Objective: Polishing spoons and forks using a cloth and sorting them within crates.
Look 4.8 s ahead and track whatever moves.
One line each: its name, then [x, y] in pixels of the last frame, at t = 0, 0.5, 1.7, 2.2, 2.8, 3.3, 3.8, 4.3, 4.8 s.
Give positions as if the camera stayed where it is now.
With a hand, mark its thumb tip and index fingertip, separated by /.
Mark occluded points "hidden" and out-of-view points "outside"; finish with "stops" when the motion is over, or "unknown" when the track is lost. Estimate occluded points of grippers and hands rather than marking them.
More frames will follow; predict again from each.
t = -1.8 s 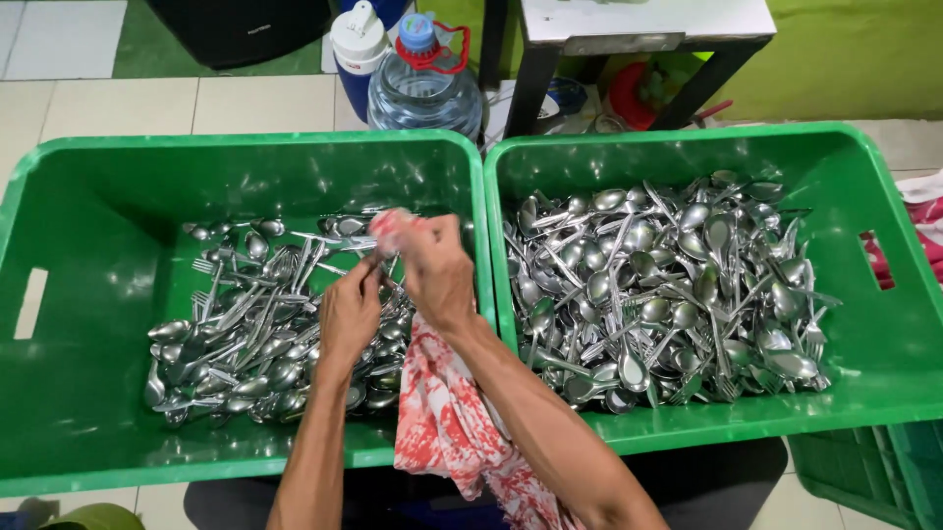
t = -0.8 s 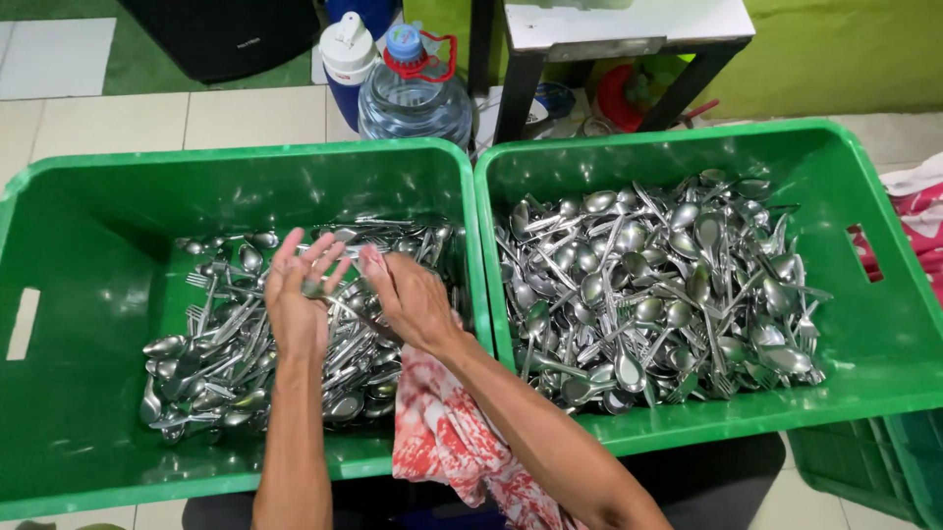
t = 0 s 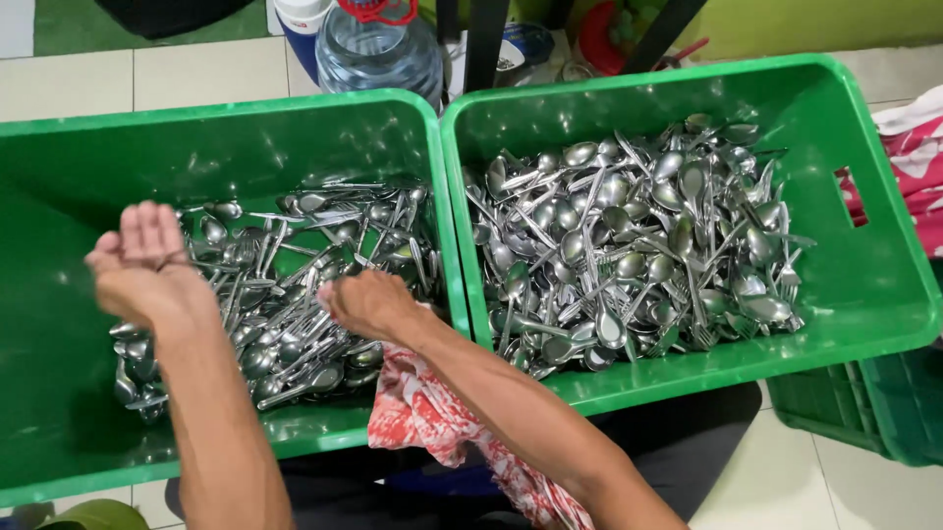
red and white patterned cloth: [442, 420] [467, 439] [423, 412] [435, 414] [439, 414] [437, 403] [427, 375] stops
metal spoon: hidden hidden hidden hidden hidden [285, 232] [324, 241] [329, 240] [322, 235]
left hand: [91, 260]/[113, 236] [517, 248]/[528, 225] [293, 250]/[291, 255] [355, 248]/[357, 225] [291, 282]/[286, 274] [280, 257]/[293, 264] [315, 253]/[332, 271] [321, 257]/[336, 275] [313, 258]/[332, 275]
right hand: [330, 290]/[353, 315] [340, 315]/[360, 319] [340, 337]/[354, 341] [342, 337]/[361, 334] [353, 345]/[356, 341] [344, 297]/[343, 293] [335, 220]/[337, 210] [343, 198]/[327, 175] [343, 197]/[336, 179]

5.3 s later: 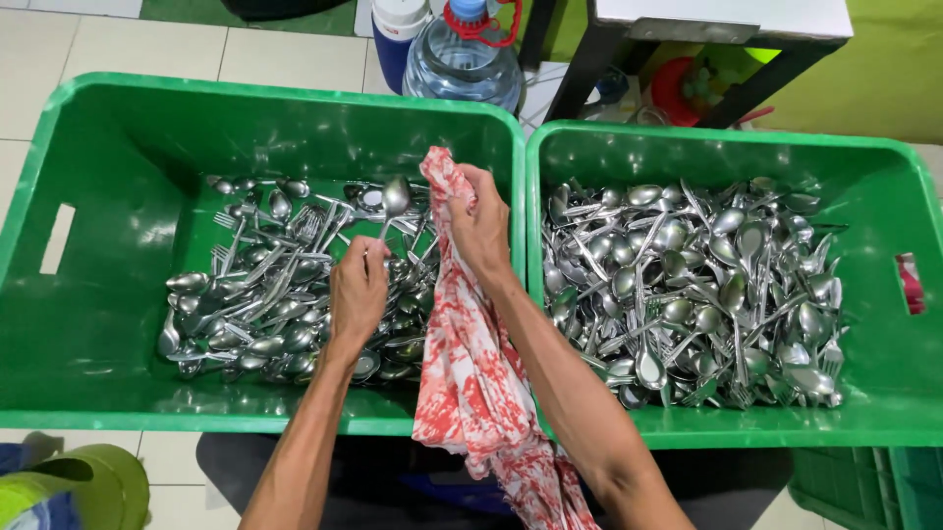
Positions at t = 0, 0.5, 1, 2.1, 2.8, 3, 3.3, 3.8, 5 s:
red and white patterned cloth: [471, 368] [472, 366] [474, 358] [468, 369] [458, 367] [457, 366] [466, 375] [452, 380] [451, 391]
metal spoon: [386, 224] [363, 218] [388, 220] [434, 245] [439, 224] [440, 222] [442, 213] [382, 239] [367, 237]
left hand: [376, 244]/[386, 258] [358, 241]/[371, 256] [380, 241]/[391, 255] [420, 270]/[420, 282] [383, 258]/[397, 265] [421, 297]/[438, 303] [458, 346]/[463, 330] [372, 196]/[413, 197] [348, 193]/[380, 182]
right hand: [451, 204]/[452, 169] [457, 202]/[448, 194] [483, 196]/[481, 183] [449, 183]/[438, 211] [457, 188]/[439, 201] [460, 182]/[438, 193] [450, 176]/[436, 187] [380, 245]/[387, 267] [362, 266]/[368, 286]

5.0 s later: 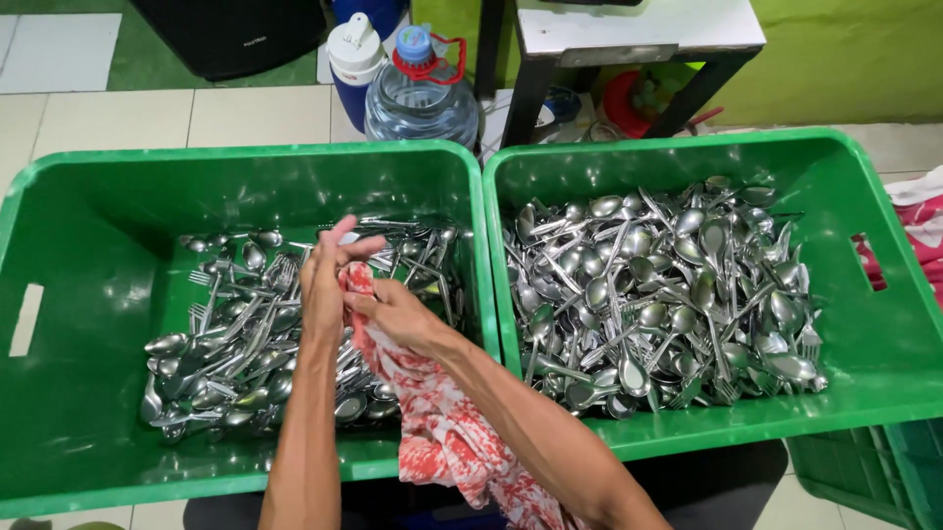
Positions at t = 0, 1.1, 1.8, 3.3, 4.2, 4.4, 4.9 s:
red and white patterned cloth: [442, 415] [449, 433] [452, 430] [443, 399] [440, 377] [440, 389] [458, 398]
metal spoon: [345, 274] [310, 288] [296, 302] [395, 182] [327, 240] [314, 231] [362, 251]
left hand: [321, 234]/[352, 219] [267, 241]/[299, 243] [227, 245]/[261, 240] [348, 285]/[365, 309] [382, 274]/[356, 293] [363, 266]/[340, 290] [360, 278]/[383, 283]
right hand: [343, 302]/[350, 321] [345, 333]/[341, 331] [347, 328]/[359, 354] [405, 232]/[400, 268] [412, 249]/[406, 236] [402, 259]/[390, 249] [424, 232]/[425, 209]

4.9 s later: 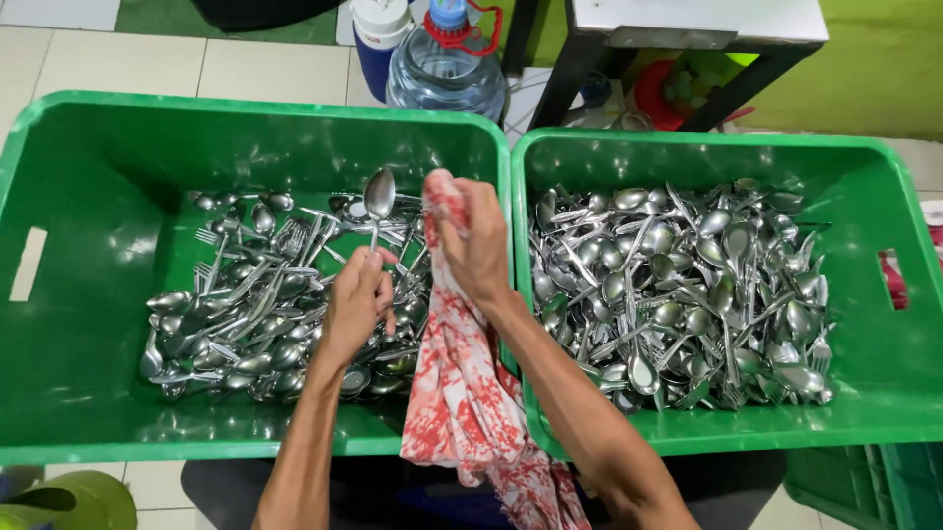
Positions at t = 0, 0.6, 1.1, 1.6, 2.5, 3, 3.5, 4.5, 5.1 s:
red and white patterned cloth: [464, 383] [463, 389] [461, 400] [462, 379] [452, 408] [448, 407] [464, 430] [454, 431] [449, 443]
metal spoon: [376, 225] [396, 253] [386, 237] [399, 235] [360, 250] [360, 266] [325, 226] hidden hidden
left hand: [372, 254]/[394, 261] [382, 270]/[401, 295] [378, 268]/[388, 276] [386, 269]/[390, 249] [349, 213]/[374, 203] [311, 204]/[342, 223] [290, 212]/[312, 207] [317, 258]/[311, 263] [446, 268]/[445, 267]
right hand: [441, 211]/[445, 187] [409, 215]/[409, 196] [383, 254]/[366, 240] [446, 197]/[443, 184] [371, 267]/[360, 227] [373, 275]/[362, 284] [364, 314]/[399, 345] [383, 369]/[401, 364] [391, 374]/[401, 368]

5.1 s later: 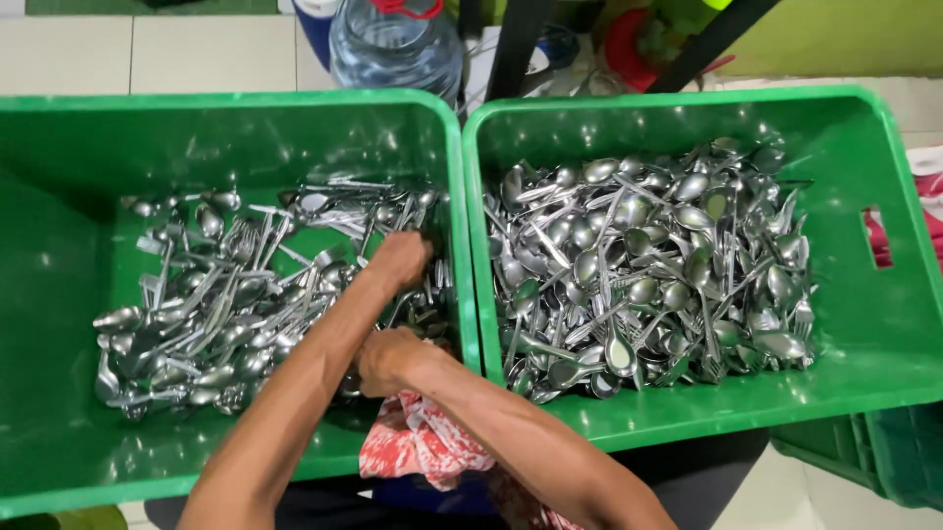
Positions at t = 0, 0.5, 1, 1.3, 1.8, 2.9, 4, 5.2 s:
red and white patterned cloth: [427, 445] [420, 439] [442, 429] [434, 393] [424, 391] [425, 404] [424, 389] [405, 420]
metal spoon: hidden hidden [292, 235] [306, 231] [334, 245] [334, 254] [384, 220] [286, 273]
left hand: [417, 261]/[417, 260] [399, 258]/[395, 257] [282, 277]/[274, 280] [300, 268]/[318, 270] [321, 265]/[337, 276] [321, 265]/[335, 280] [374, 286]/[359, 276] [226, 199]/[286, 206]
right hand: [362, 381]/[374, 372] [362, 379]/[373, 371] [340, 324]/[354, 325] [403, 214]/[403, 196] [346, 210]/[337, 196] [338, 227]/[321, 214] [381, 200]/[383, 221] [297, 319]/[315, 337]

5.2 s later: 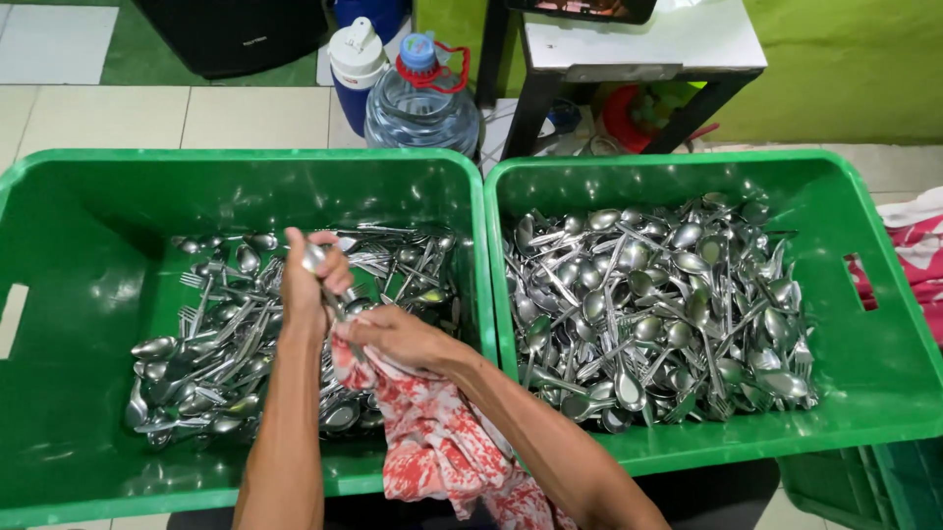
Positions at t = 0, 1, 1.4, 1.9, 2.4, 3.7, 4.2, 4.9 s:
red and white patterned cloth: [439, 434] [453, 463] [442, 443] [444, 430] [446, 438] [447, 419] [450, 421] [442, 438]
metal spoon: [332, 294] [310, 315] [335, 284] [352, 296] [317, 306] [378, 283] [405, 266] [332, 277]
left hand: [281, 228]/[331, 236] [242, 241]/[263, 254] [313, 230]/[323, 240] [315, 226]/[335, 270] [226, 224]/[272, 235] [373, 289]/[388, 286] [400, 296]/[402, 277] [300, 250]/[336, 238]
right hand: [343, 334]/[358, 353] [351, 366]/[337, 357] [351, 293]/[346, 275] [351, 325]/[360, 323] [351, 350]/[359, 354] [385, 259]/[373, 249] [407, 249]/[404, 249] [341, 312]/[327, 289]

